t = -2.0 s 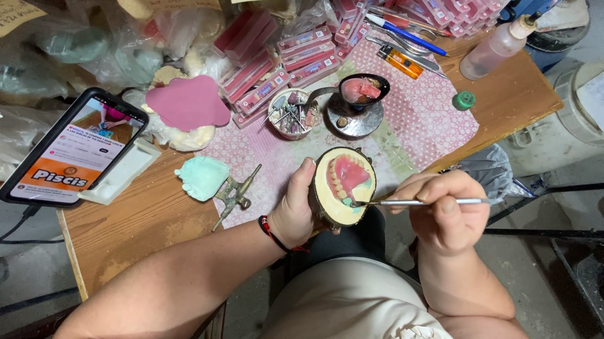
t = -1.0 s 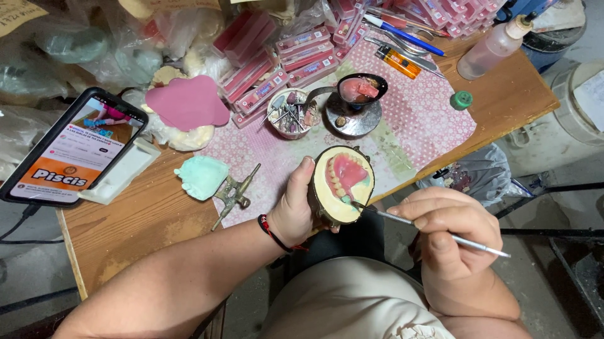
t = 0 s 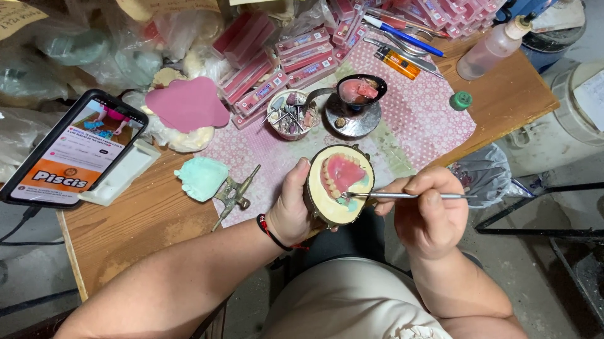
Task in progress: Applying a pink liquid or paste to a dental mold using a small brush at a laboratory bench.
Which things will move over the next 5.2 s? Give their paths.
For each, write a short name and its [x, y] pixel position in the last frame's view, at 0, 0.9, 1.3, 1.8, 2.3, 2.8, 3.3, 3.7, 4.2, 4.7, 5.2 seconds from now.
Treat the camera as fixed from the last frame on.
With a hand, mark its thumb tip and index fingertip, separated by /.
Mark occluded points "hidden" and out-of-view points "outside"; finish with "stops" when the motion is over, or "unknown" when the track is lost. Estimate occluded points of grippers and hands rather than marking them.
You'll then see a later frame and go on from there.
round metal dental flask with denture mold: [340, 185] [339, 185] [339, 184] [336, 181] [340, 168] [337, 169] [339, 169] [343, 172] [337, 180] [342, 187] [345, 189]
thin metal wax spatula: [408, 196] [408, 193] [411, 195] [438, 170] [410, 125] [460, 224] [432, 238] [426, 249] [443, 177] [429, 181] [419, 175]
left hand: [306, 155]/[350, 187] [306, 155]/[350, 189] [304, 156]/[350, 188] [300, 160]/[348, 183] [309, 174]/[353, 166] [314, 190]/[337, 155] [323, 192]/[335, 148] [335, 199]/[344, 142] [297, 178]/[351, 167] [305, 176]/[360, 177] [310, 170]/[361, 182]
right hand: [432, 193]/[415, 193] [434, 190]/[414, 190] [438, 189]/[418, 190] [463, 170]/[442, 167] [408, 123]/[402, 111] [467, 232]/[438, 215] [429, 250]/[412, 224] [414, 254]/[403, 228] [464, 173]/[441, 171] [443, 180]/[425, 179] [432, 168]/[415, 171]

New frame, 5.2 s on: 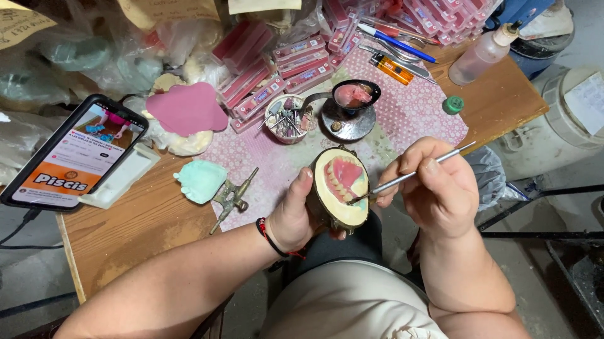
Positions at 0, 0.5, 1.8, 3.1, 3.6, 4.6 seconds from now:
round metal dental flask with denture mold: [341, 188] [339, 184] [338, 188] [331, 197] [327, 195] [336, 192]
thin metal wax spatula: [412, 173] [429, 210] [435, 203] [470, 93] [479, 101] [461, 117]
round metal alcohol burner: [348, 121] [348, 121] [348, 121] [393, 114] stops
left hand: [306, 170]/[356, 182] [304, 170]/[357, 186] [303, 171]/[354, 180] [291, 164]/[340, 172] [290, 177]/[336, 169] [301, 167]/[343, 171]
right hand: [424, 167]/[407, 170] [438, 216]/[421, 211] [440, 207]/[428, 203] [387, 149]/[429, 112] [475, 125]/[476, 114] [438, 121]/[450, 106]

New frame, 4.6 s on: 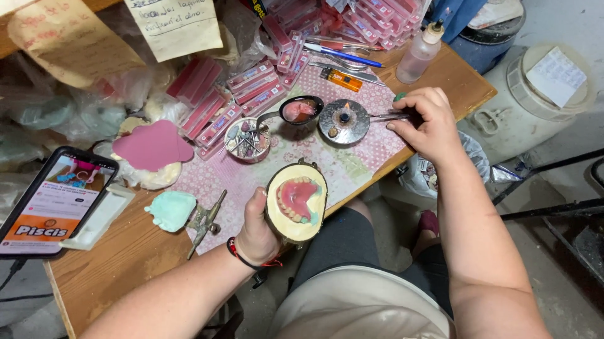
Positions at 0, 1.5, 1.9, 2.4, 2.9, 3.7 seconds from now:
round metal dental flask with denture mold: [296, 202] outside hidden outside outside outside
thin metal wax spatula: [396, 116] outside hidden hidden hidden hidden
left hand: [259, 184]/[301, 182] outside unknown
right hand: [388, 121]/[396, 106] outside unknown

